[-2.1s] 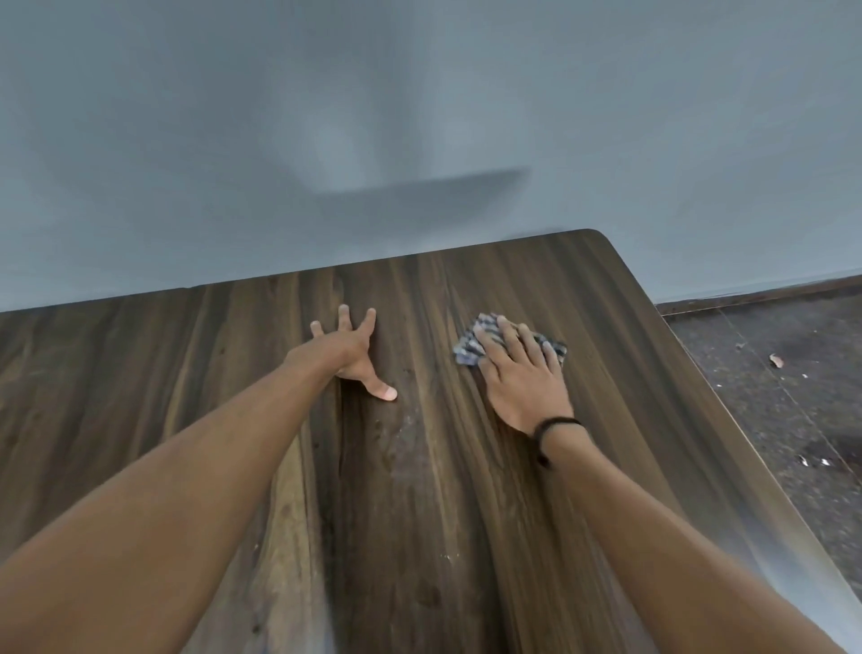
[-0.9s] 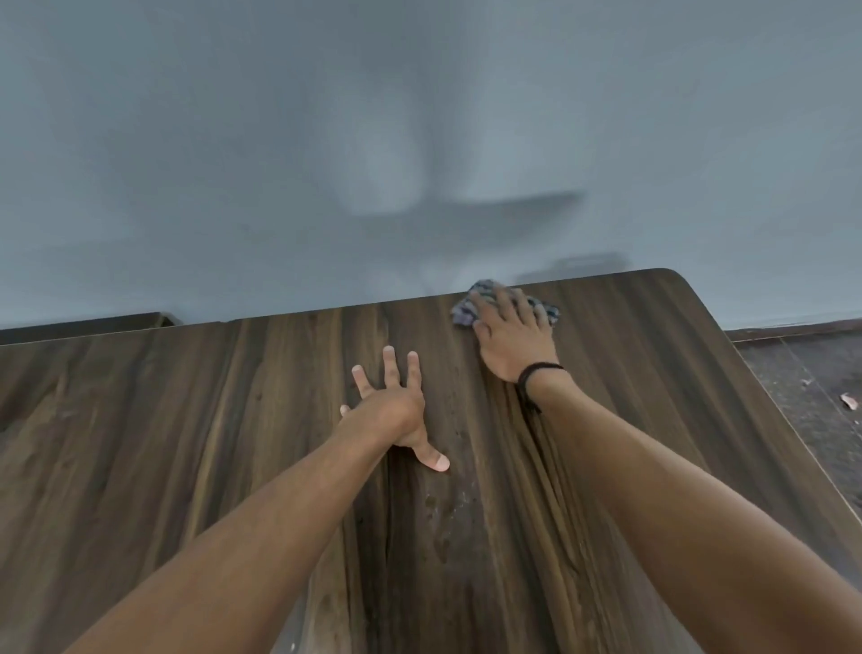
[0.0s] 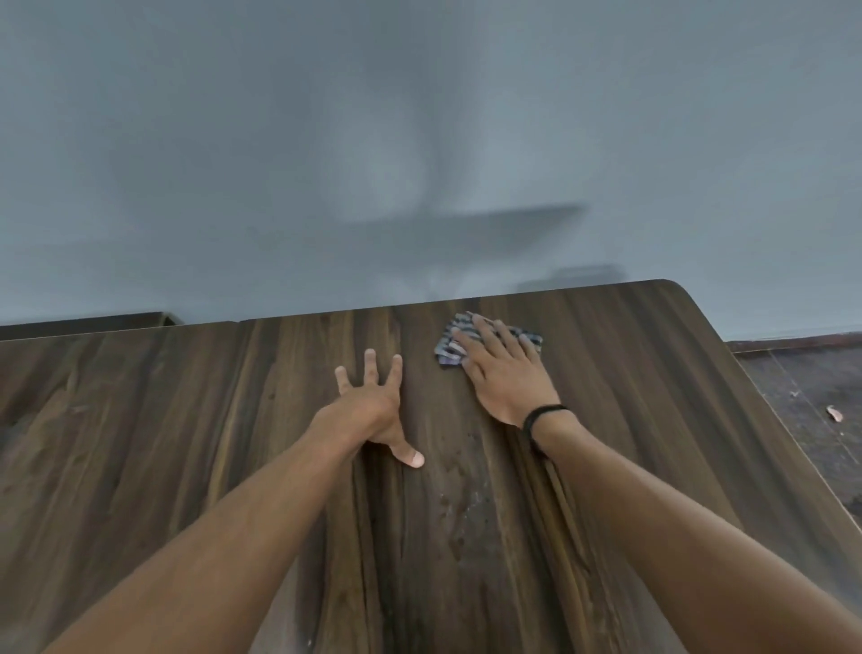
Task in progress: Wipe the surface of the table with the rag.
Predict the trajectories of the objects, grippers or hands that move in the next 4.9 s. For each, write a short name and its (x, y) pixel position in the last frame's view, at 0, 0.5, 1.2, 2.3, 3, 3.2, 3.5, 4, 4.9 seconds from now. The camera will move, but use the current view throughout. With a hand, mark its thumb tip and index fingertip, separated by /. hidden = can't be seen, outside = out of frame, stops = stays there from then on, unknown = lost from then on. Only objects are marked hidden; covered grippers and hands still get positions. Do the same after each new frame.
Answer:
striped gray rag: (482, 341) (474, 322) (488, 310) (482, 414) (525, 450) (502, 521) (555, 518) outside outside
left hand: (418, 462)/(394, 354) (416, 465)/(395, 356) (416, 463)/(388, 356) (382, 494)/(388, 374) (378, 520)/(380, 392) (371, 568)/(376, 423) (366, 598)/(369, 442) outside/(376, 517) outside/(374, 556)
right hand: (468, 354)/(460, 324) (455, 336)/(449, 307) (472, 321)/(465, 294) (470, 436)/(455, 396) (506, 481)/(496, 433) (490, 551)/(469, 496) (538, 553)/(519, 496) outside/(509, 632) outside

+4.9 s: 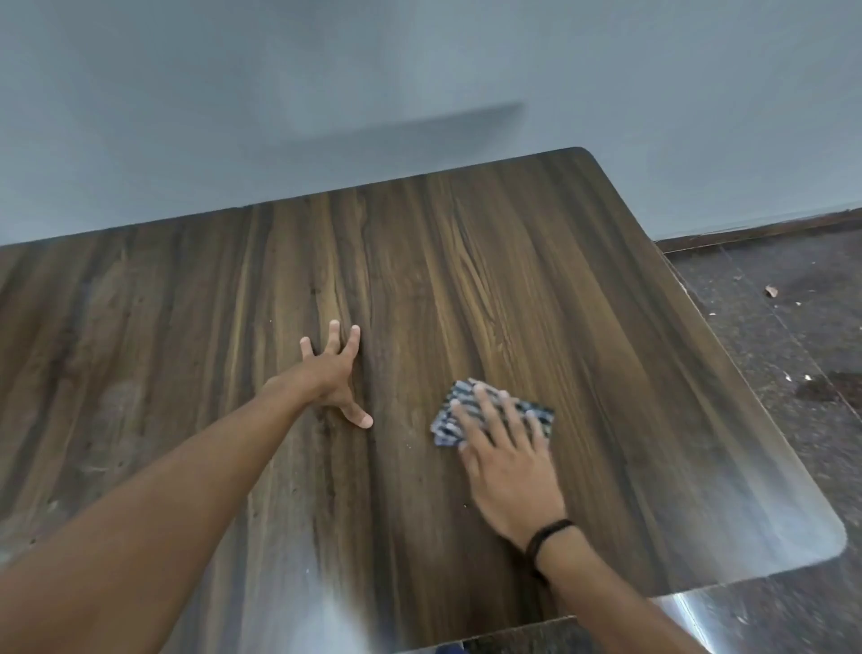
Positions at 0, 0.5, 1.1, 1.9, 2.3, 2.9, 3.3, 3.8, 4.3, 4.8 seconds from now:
striped gray rag: (489, 415) (527, 490) (487, 537) (427, 461) (388, 442) (392, 407) (394, 347) (398, 321) (372, 311) (374, 288)
left hand: (370, 429)/(353, 329) (369, 430)/(352, 328) (372, 430)/(352, 327) (322, 394)/(307, 302) (322, 397)/(309, 308) (316, 384)/(306, 303) (312, 376)/(301, 292) (312, 378)/(301, 292) (308, 332)/(299, 255) (306, 331)/(298, 254)
right hand: (475, 447)/(465, 410) (514, 525)/(500, 474) (478, 584)/(463, 527) (410, 498)/(399, 455) (378, 474)/(358, 439) (381, 429)/(366, 397) (376, 370)/(372, 340) (385, 337)/(380, 311) (357, 330)/(352, 301) (374, 284)/(374, 258)

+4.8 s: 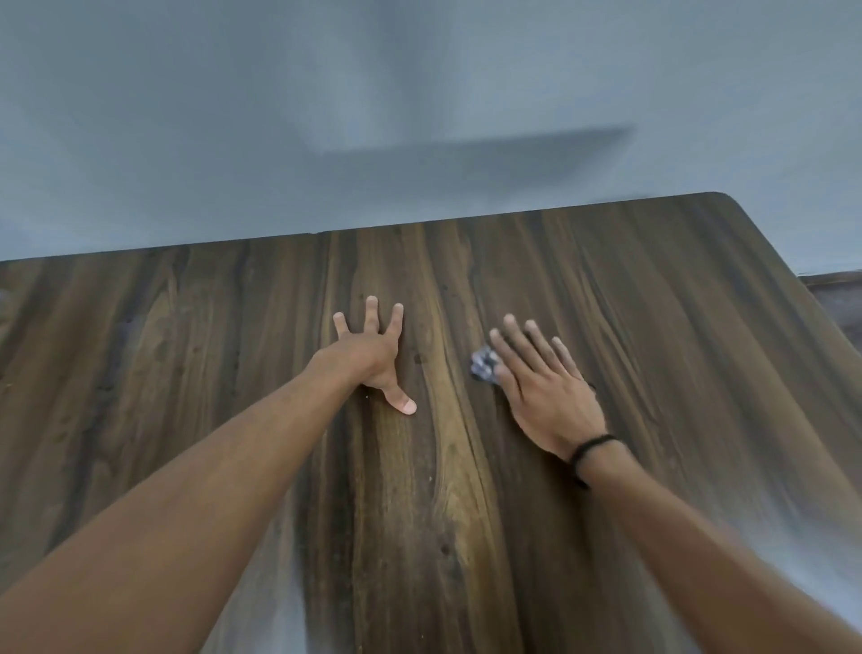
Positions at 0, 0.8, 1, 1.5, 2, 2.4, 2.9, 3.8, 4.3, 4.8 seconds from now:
striped gray rag: (501, 367) (498, 322) (494, 321) (465, 279) (483, 212) (444, 247) (425, 234) (433, 258) (447, 277) (416, 310)
left hand: (409, 413)/(394, 306) (410, 414)/(397, 308) (408, 415)/(397, 308) (403, 358)/(387, 266) (401, 358)/(389, 266) (401, 361)/(390, 267) (375, 352)/(368, 262) (376, 349)/(367, 262) (349, 383)/(355, 287) (345, 399)/(349, 302)
right hand: (505, 365)/(500, 327) (486, 353)/(484, 314) (497, 352)/(489, 314) (457, 309)/(453, 278) (465, 230)/(469, 201) (442, 273)/(435, 241) (414, 259)/(413, 227) (423, 284)/(422, 251) (435, 304)/(437, 270) (420, 343)/(412, 306)

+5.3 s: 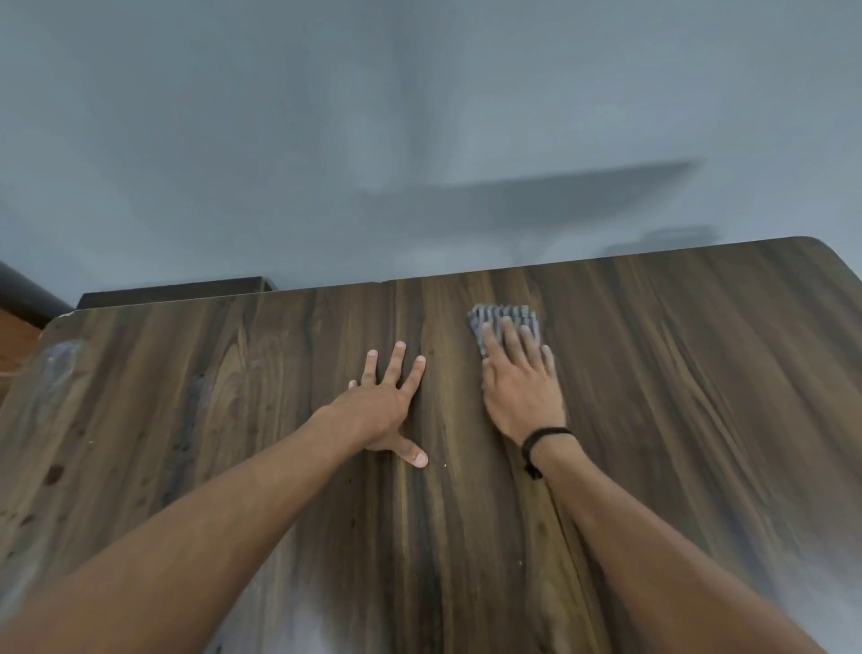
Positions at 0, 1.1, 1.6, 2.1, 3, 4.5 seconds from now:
striped gray rag: (505, 332) (474, 301) (453, 304) (503, 345) (525, 493) outside
left hand: (420, 465)/(420, 359) (421, 467)/(423, 357) (419, 468)/(422, 359) (420, 465)/(421, 357) (400, 533)/(413, 402) outside/(419, 539)
right hand: (489, 362)/(488, 324) (474, 326)/(469, 293) (454, 330)/(451, 297) (493, 378)/(495, 339) (526, 549)/(521, 490) outside

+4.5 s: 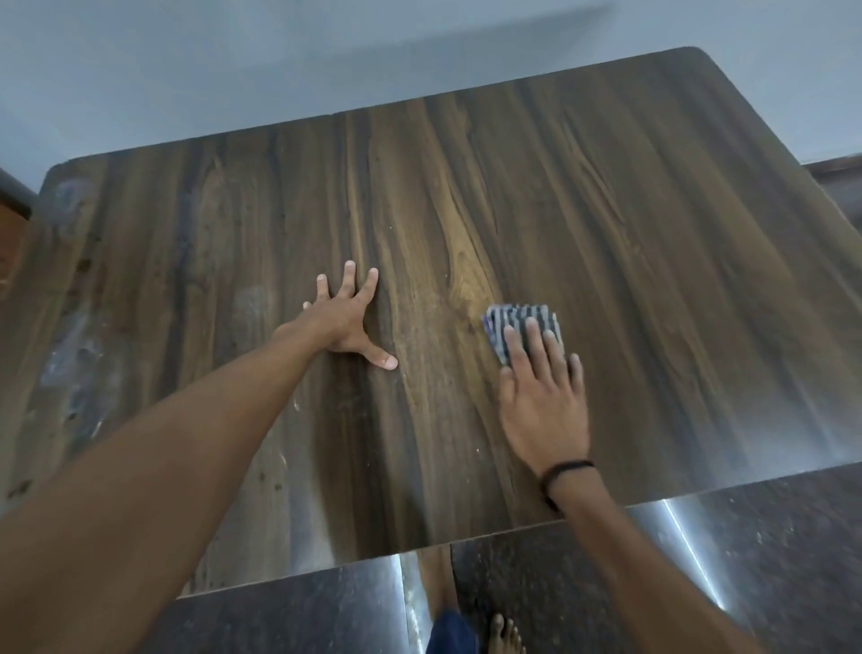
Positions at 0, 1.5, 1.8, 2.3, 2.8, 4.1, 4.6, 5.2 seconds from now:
striped gray rag: (523, 336) (493, 458) (515, 430) (482, 390) (437, 338) (399, 201) (391, 152) (365, 122)
left hand: (394, 371)/(373, 271) (392, 391)/(370, 287) (392, 391)/(369, 286) (391, 389)/(371, 288) (356, 331)/(341, 240) (335, 276)/(326, 194) (326, 219)/(308, 143) (325, 218)/(311, 148)
right hand: (513, 371)/(520, 331) (491, 508)/(490, 453) (500, 479)/(507, 425) (472, 437)/(480, 389) (432, 374)/(434, 332) (391, 230)/(395, 198) (382, 176)/(389, 146) (357, 141)/(361, 115)

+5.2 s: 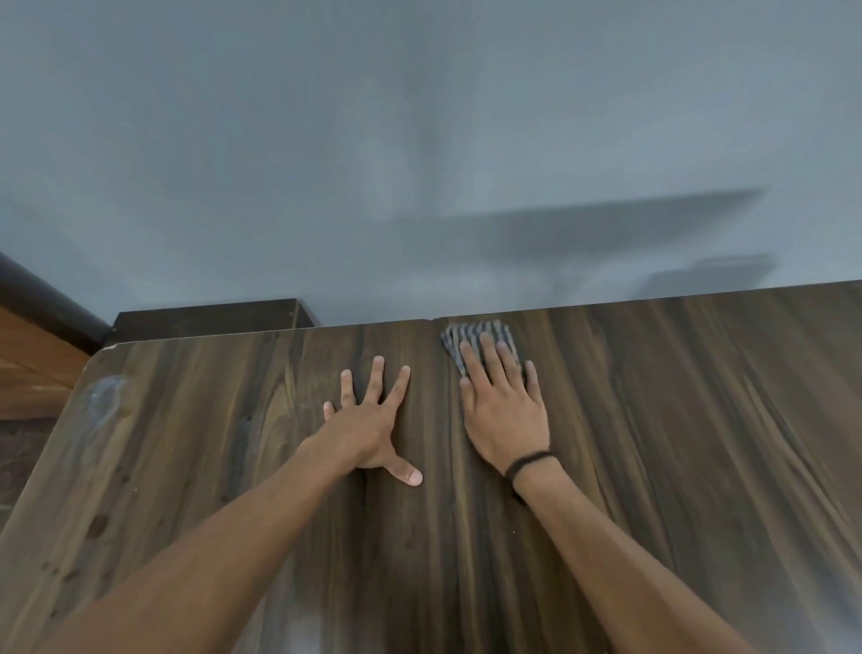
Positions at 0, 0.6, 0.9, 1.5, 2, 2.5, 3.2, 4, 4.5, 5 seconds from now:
striped gray rag: (480, 349) (471, 330) (459, 327) (458, 348) (467, 342) (454, 339) (462, 407) (482, 467) (479, 525) (487, 547)
left hand: (417, 482)/(405, 368) (418, 483)/(405, 369) (417, 482)/(405, 368) (415, 482)/(402, 370) (378, 495)/(381, 374) (380, 494)/(382, 375) (380, 493)/(380, 375) (363, 523)/(377, 393) (367, 531)/(382, 406) (376, 579)/(385, 432)
right hand: (468, 376)/(474, 337) (460, 355)/(465, 323) (449, 349)/(454, 313) (450, 373)/(451, 336) (449, 364)/(455, 330) (446, 359)/(451, 327) (444, 441)/(454, 398) (479, 505)/(489, 455) (471, 577)/(472, 520) (472, 602)/(478, 541)

